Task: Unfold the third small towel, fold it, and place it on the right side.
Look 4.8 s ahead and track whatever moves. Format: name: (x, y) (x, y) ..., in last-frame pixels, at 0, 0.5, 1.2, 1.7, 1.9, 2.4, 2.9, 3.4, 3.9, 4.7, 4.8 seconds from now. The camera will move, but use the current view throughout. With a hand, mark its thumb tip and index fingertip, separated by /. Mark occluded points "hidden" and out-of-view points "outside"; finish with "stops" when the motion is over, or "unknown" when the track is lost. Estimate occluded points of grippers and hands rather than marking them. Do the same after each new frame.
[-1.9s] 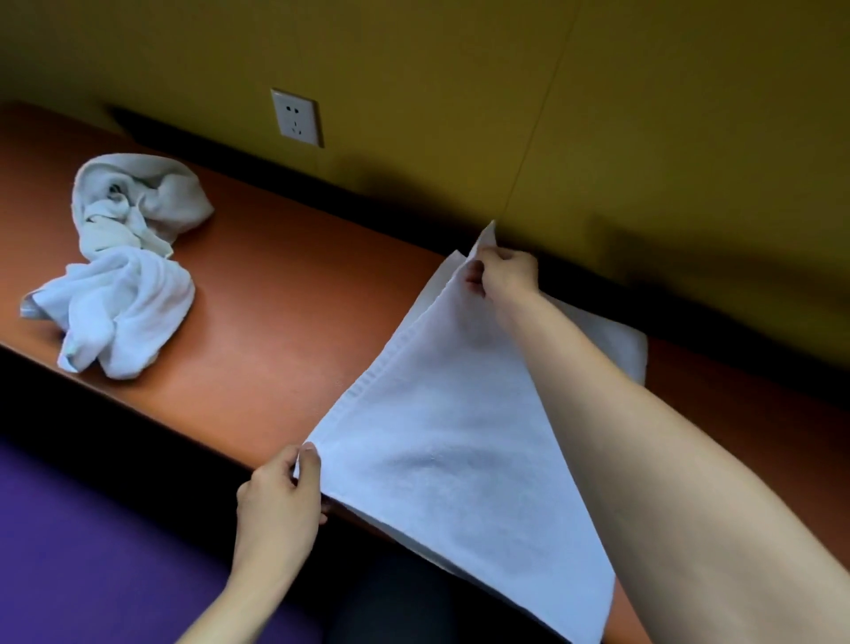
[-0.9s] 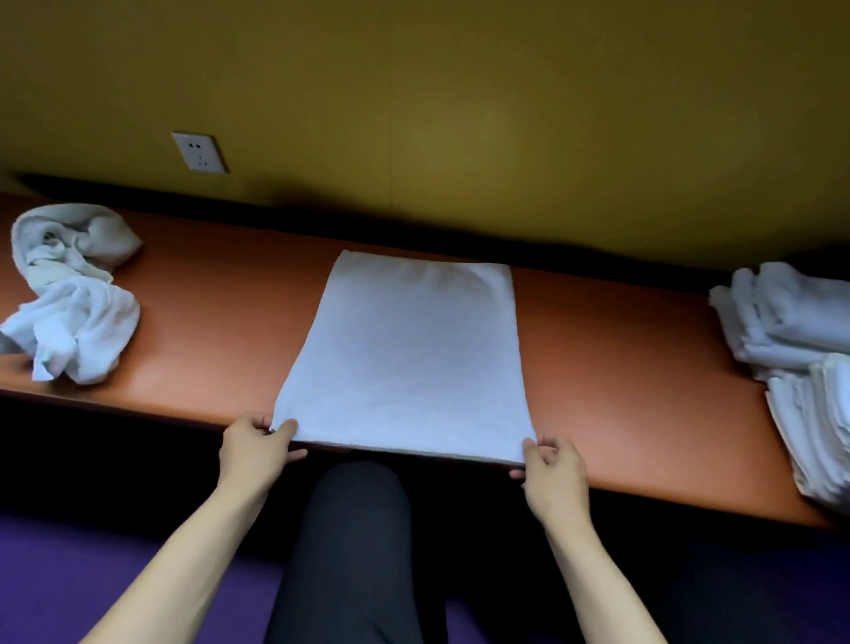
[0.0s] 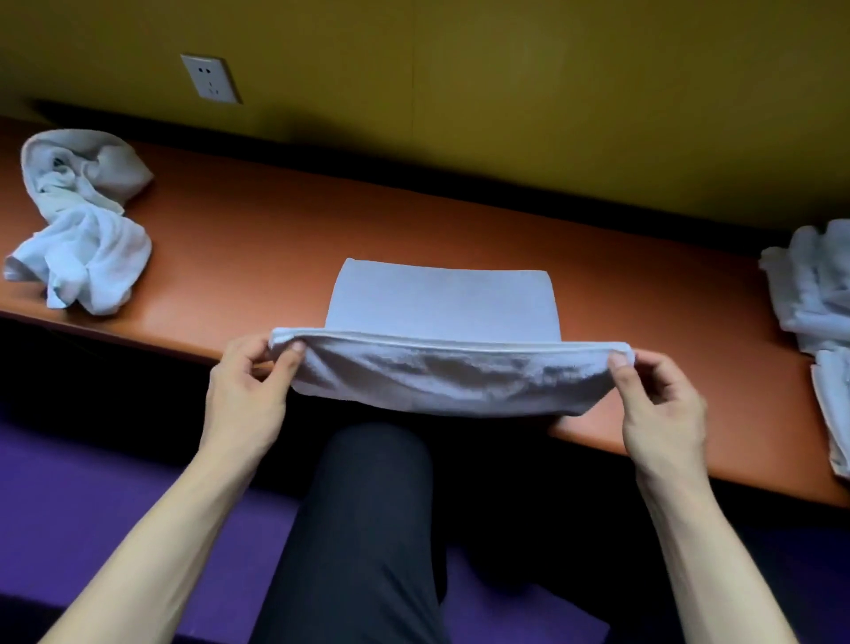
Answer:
small white towel: (445, 345) (444, 331) (451, 336) (419, 320) (392, 286) (392, 326) (424, 335) (570, 365) (640, 340) (668, 280) (669, 281)
left hand: (297, 344)/(299, 346) (330, 241)/(324, 271) (374, 334)/(371, 307) (367, 327)/(365, 299) (321, 308)/(327, 292) (345, 333)/(325, 319) (396, 320)/(389, 330) (582, 366)/(554, 334) (667, 372)/(667, 346) (673, 317)/(697, 293) (656, 326)/(687, 295)
right hand: (618, 355)/(617, 359) (568, 251)/(564, 262) (546, 341)/(562, 352) (441, 269)/(433, 272) (358, 274)/(354, 280) (420, 309)/(444, 299) (469, 324)/(472, 316) (658, 369)/(661, 361) (720, 381)/(733, 353) (727, 329)/(727, 294) (726, 337)/(727, 300)

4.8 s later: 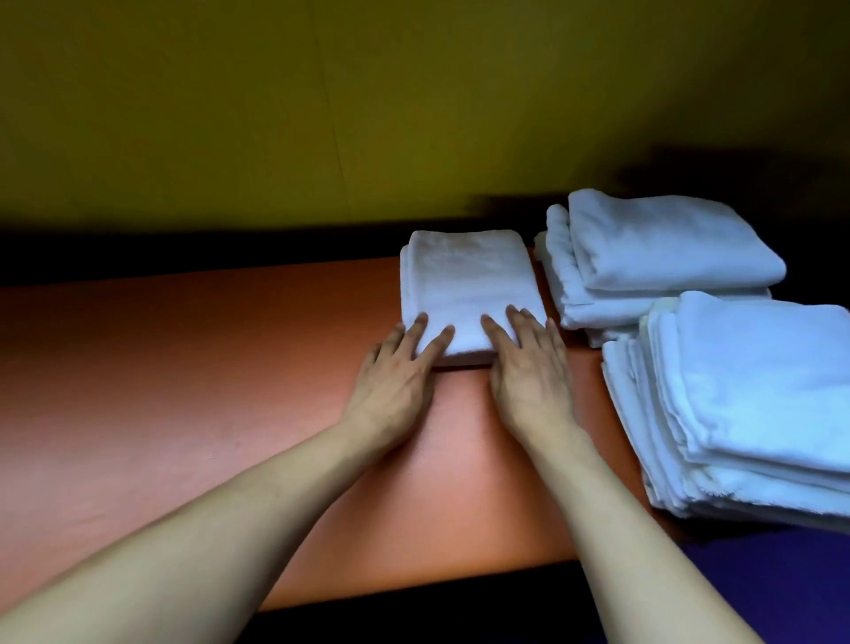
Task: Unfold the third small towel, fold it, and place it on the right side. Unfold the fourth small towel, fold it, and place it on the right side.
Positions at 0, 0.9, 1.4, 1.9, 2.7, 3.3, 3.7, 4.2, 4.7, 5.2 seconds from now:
small white towel: outside outside outside outside (28, 526) outside outside hidden hidden hidden
left hand: (423, 373)/(446, 324) outside outside outside outside outside unknown
right hand: (504, 361)/(491, 316) outside outside outside (93, 443)/(106, 436) outside unknown

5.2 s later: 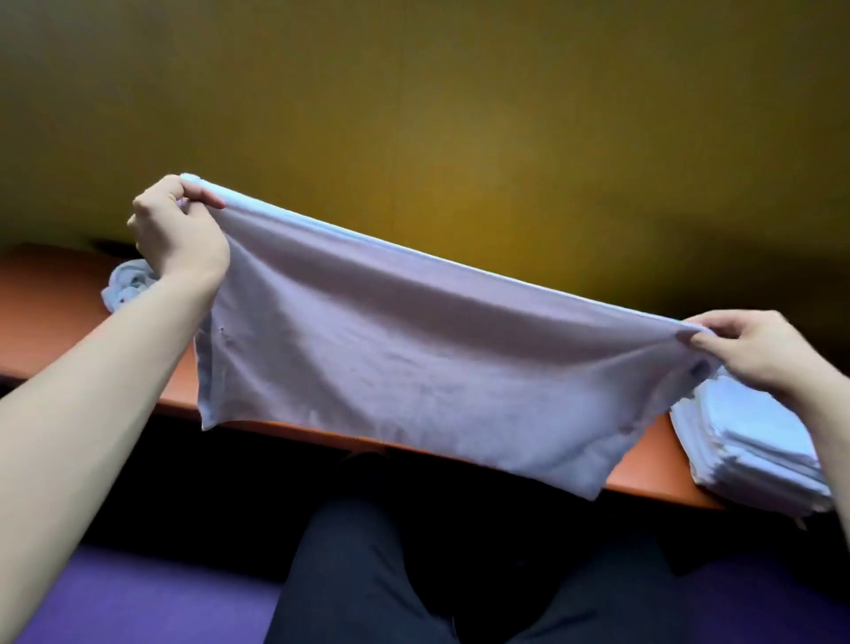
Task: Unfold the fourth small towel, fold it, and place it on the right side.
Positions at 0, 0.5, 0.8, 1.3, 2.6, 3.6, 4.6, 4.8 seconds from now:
small white towel: (438, 352) (427, 378) (427, 379) (419, 385) (425, 357) (383, 367) (407, 401) (406, 400)
left hand: (180, 223)/(219, 201) (286, 290)/(299, 278) (321, 298)/(324, 288) (445, 369)/(451, 364) (455, 356)/(449, 374) (310, 391)/(295, 390) (322, 439)/(325, 421) (316, 439)/(321, 421)
right hand: (686, 336)/(681, 341) (580, 334)/(575, 342) (565, 326)/(560, 331) (553, 335)/(556, 341) (500, 293)/(498, 296) (433, 389)/(434, 387) (492, 451)/(494, 444) (493, 448)/(496, 436)

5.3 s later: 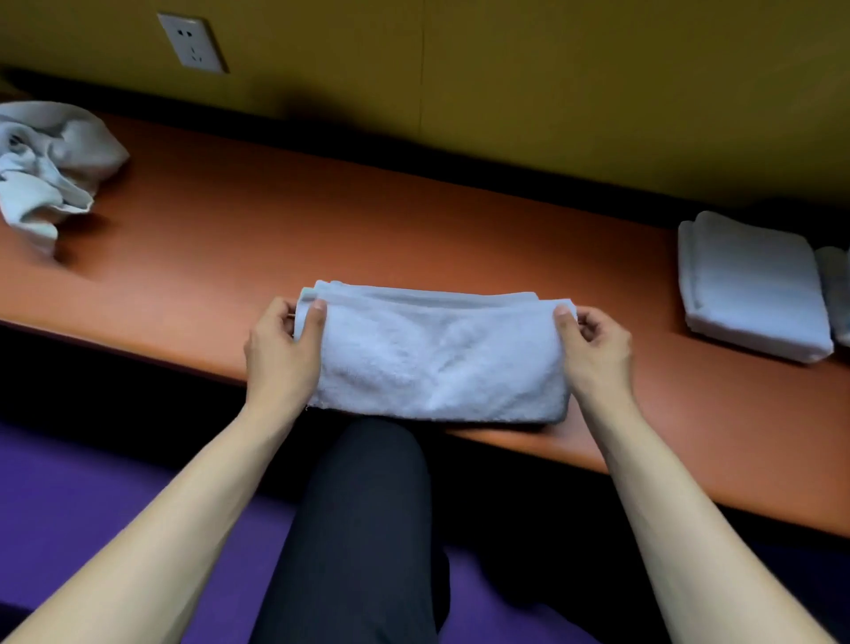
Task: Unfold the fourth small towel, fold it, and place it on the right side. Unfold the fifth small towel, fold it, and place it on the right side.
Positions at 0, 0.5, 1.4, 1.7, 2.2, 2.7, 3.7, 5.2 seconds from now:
small white towel: (436, 355) (440, 349) (378, 329) (379, 343) (442, 353) (626, 342) (747, 265) hidden
left hand: (316, 301)/(308, 328) (351, 345)/(349, 329) (283, 327)/(303, 321) (330, 337)/(311, 330) (408, 347)/(390, 307) (633, 355)/(624, 284) (705, 318)/(714, 276) (143, 287)/(130, 257)
right hand: (561, 308)/(553, 323) (535, 344)/(560, 352) (304, 343)/(314, 334) (424, 334)/(436, 324) (478, 347)/(485, 343) (709, 348)/(720, 337) (742, 313)/(761, 280) (242, 275)/(245, 235)

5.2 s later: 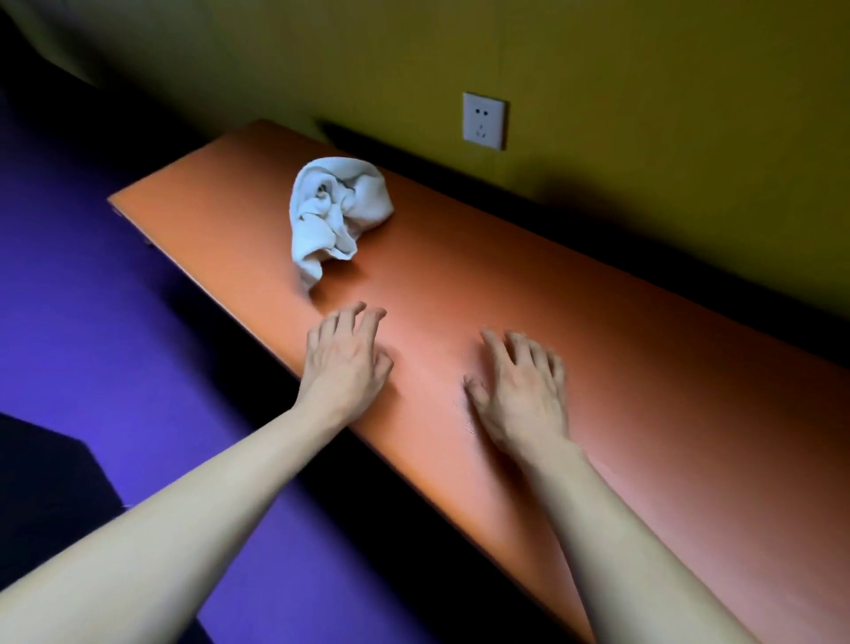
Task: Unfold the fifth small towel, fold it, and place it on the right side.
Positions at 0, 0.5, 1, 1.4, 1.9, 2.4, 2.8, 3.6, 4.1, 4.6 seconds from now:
small off-white towel: (335, 208) (335, 210) (416, 317) (522, 413) (818, 569) hidden hidden hidden outside outside
left hand: (378, 356)/(375, 318) (319, 269)/(320, 257) (425, 404)/(427, 399) (544, 530)/(565, 506) outside/(742, 535) unknown
right hand: (473, 373)/(488, 329) (468, 376)/(481, 341) (478, 418)/(495, 348) (584, 516)/(573, 457) outside unknown

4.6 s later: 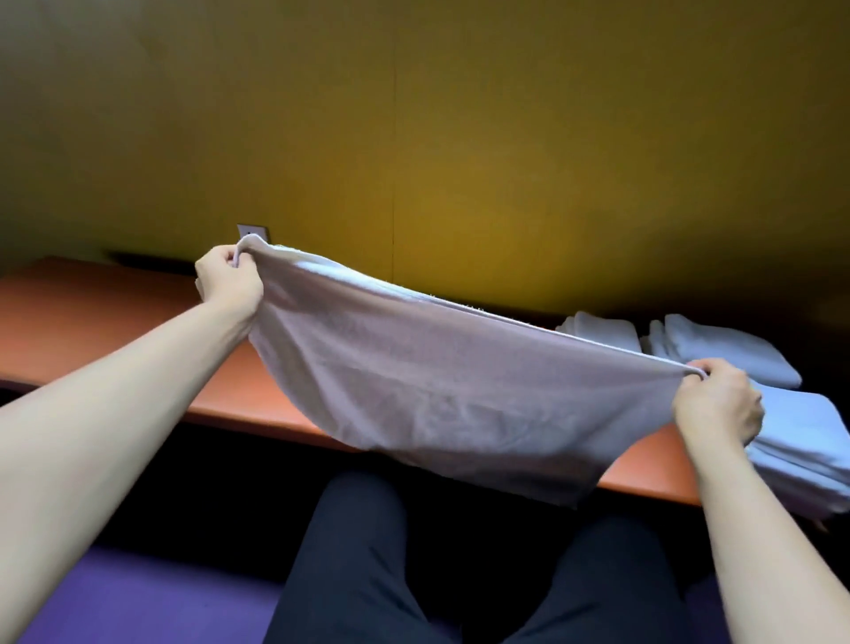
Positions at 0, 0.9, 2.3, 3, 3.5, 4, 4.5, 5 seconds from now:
small off-white towel: (458, 385) (422, 392) (421, 378) (477, 369) (445, 365) (417, 378) (420, 392) (416, 375)
left hand: (240, 260)/(254, 267) (304, 287)/(304, 297) (536, 438)/(532, 416) (559, 393)/(546, 401) (432, 360)/(434, 382) (342, 383)/(340, 398) (387, 320)/(400, 301) (372, 364)/(361, 372)
right hand: (705, 377)/(691, 371) (551, 331)/(553, 328) (552, 325)/(556, 330) (596, 294)/(598, 300) (517, 284)/(516, 291) (433, 295)/(429, 301) (434, 301)/(428, 304) (430, 291)/(426, 293)

